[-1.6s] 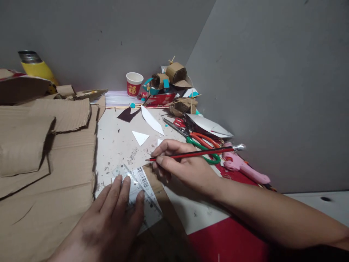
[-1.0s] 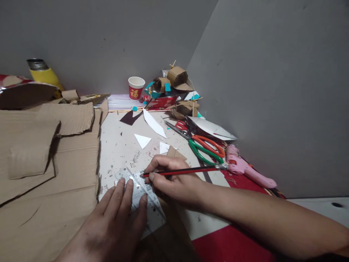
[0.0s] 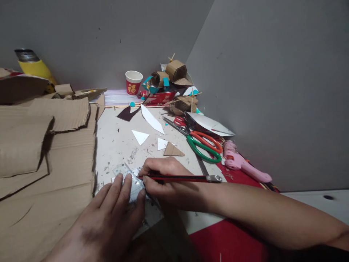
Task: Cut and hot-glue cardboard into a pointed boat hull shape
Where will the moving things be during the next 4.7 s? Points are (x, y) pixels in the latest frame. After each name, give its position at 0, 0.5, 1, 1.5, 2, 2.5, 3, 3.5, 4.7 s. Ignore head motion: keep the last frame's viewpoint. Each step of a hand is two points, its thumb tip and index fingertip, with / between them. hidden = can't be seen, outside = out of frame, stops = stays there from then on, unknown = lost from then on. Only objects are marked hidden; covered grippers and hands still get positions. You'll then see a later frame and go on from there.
red and black pencil: (179, 178) (193, 200) (218, 160) (217, 191) (212, 206) (224, 209) (217, 210) (210, 207) (209, 174)
clear plastic ruler: (139, 192) (138, 194) (140, 195) (140, 198) (139, 198) (137, 201) (134, 207) (130, 209) (110, 178)
left hand: (138, 234)/(144, 195) (139, 236)/(143, 196) (142, 235)/(141, 197) (146, 234)/(142, 200) (147, 235)/(141, 201) (145, 236)/(142, 211) (129, 218)/(118, 201) (125, 214)/(116, 204) (118, 174)/(107, 175)
right hand: (148, 179)/(147, 184) (163, 208)/(173, 212) (166, 172)/(163, 180) (167, 195)/(165, 195) (165, 200)/(165, 206) (172, 187)/(159, 187) (172, 184)/(160, 185) (168, 182)/(159, 182) (173, 151)/(167, 155)

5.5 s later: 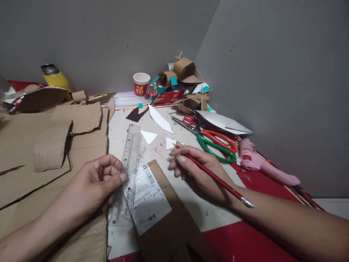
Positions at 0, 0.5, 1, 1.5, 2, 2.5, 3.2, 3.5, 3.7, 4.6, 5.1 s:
red and black pencil: (213, 175) (209, 175) (209, 175) (212, 174) (187, 172) (180, 173) (179, 174) (181, 176) (180, 176) (184, 162) (183, 163)
clear plastic ruler: (127, 175) (132, 175) (135, 182) (133, 181) (133, 178) (134, 181) (135, 182) (134, 182) (134, 182) (133, 181) (130, 182)
left hand: (133, 175)/(122, 174) (134, 176)/(125, 159) (133, 177)/(127, 155) (143, 209)/(139, 164) (139, 210)/(138, 165) (138, 209)/(138, 165) (138, 210)/(139, 165) (138, 211)/(139, 166) (138, 211)/(139, 165) (138, 218)/(139, 168) (136, 209)/(136, 163)
right hand: (177, 155)/(171, 157) (175, 157)/(169, 157) (173, 158)/(168, 158) (178, 153)/(171, 150) (151, 169)/(144, 167) (152, 173)/(146, 173) (151, 172)/(145, 174) (152, 174)/(145, 175) (152, 174)/(145, 174) (152, 160)/(147, 159) (151, 160)/(147, 158)

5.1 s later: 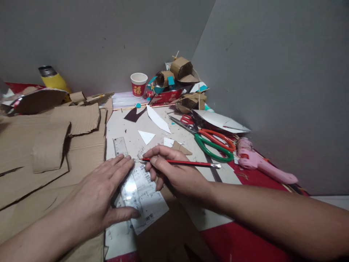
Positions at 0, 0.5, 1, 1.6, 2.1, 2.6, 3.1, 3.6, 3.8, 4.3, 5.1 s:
red and black pencil: (180, 162) (180, 163) (180, 163) (180, 164) (181, 165) (176, 175) (175, 177) (180, 170) (181, 168) (181, 172) (174, 174)
left hand: (134, 209)/(134, 163) (134, 207)/(135, 163) (135, 205)/(135, 163) (134, 205)/(137, 162) (134, 207)/(133, 161) (134, 205)/(134, 161) (135, 206)/(133, 161) (134, 205)/(133, 161) (131, 201)/(134, 162) (134, 200)/(133, 163) (135, 201)/(133, 163)
right hand: (148, 160)/(144, 158) (149, 161)/(144, 158) (148, 161)/(144, 158) (148, 162)/(144, 159) (147, 167)/(144, 161) (149, 172)/(143, 174) (149, 174)/(142, 176) (150, 170)/(146, 169) (150, 168)/(146, 167) (150, 171)/(146, 173) (148, 172)/(143, 176)

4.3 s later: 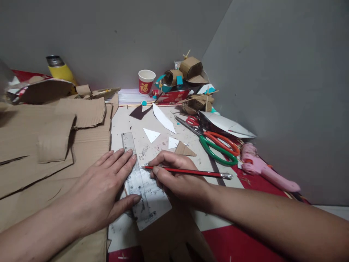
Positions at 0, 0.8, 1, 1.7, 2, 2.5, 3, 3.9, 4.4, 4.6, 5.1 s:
red and black pencil: (187, 172) (179, 173) (180, 174) (185, 174) (186, 175) (183, 175) (179, 174) (183, 165) (181, 166) stops
right hand: (155, 169)/(151, 171) (153, 169)/(147, 174) (153, 170)/(149, 174) (154, 175)/(151, 180) (157, 183)/(153, 188) (159, 188)/(155, 193) (156, 190)/(154, 194) (152, 173)/(155, 173) (148, 168)/(151, 171) (149, 167)/(149, 169) (148, 165)/(148, 171)

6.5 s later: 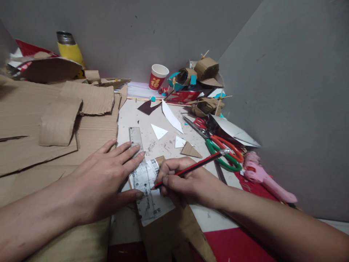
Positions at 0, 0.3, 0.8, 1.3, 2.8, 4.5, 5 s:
red and black pencil: (190, 169) (189, 171) (192, 159) (195, 157) (244, 187) hidden hidden
clear plastic ruler: (140, 173) (140, 173) (141, 175) (140, 184) (224, 191) hidden hidden
left hand: (139, 191)/(144, 155) (139, 191)/(144, 155) (129, 178)/(149, 160) (123, 172)/(138, 165) (121, 158)/(138, 146) (124, 137)/(122, 141) unknown
right hand: (158, 183)/(161, 187) (158, 188)/(159, 191) (166, 167)/(165, 171) (167, 159)/(163, 161) (205, 171)/(184, 159) unknown

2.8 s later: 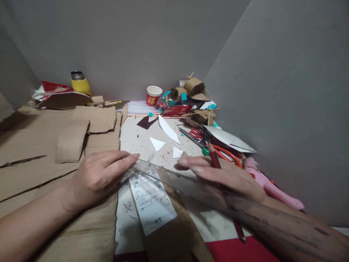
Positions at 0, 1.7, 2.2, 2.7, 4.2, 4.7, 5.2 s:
red and black pencil: (225, 191) hidden hidden (167, 191) (182, 205) (172, 194) (172, 193)
clear plastic ruler: (210, 195) hidden hidden (149, 200) (149, 201) (146, 211) (144, 208)
left hand: (124, 170)/(138, 159) (126, 152)/(125, 155) unknown

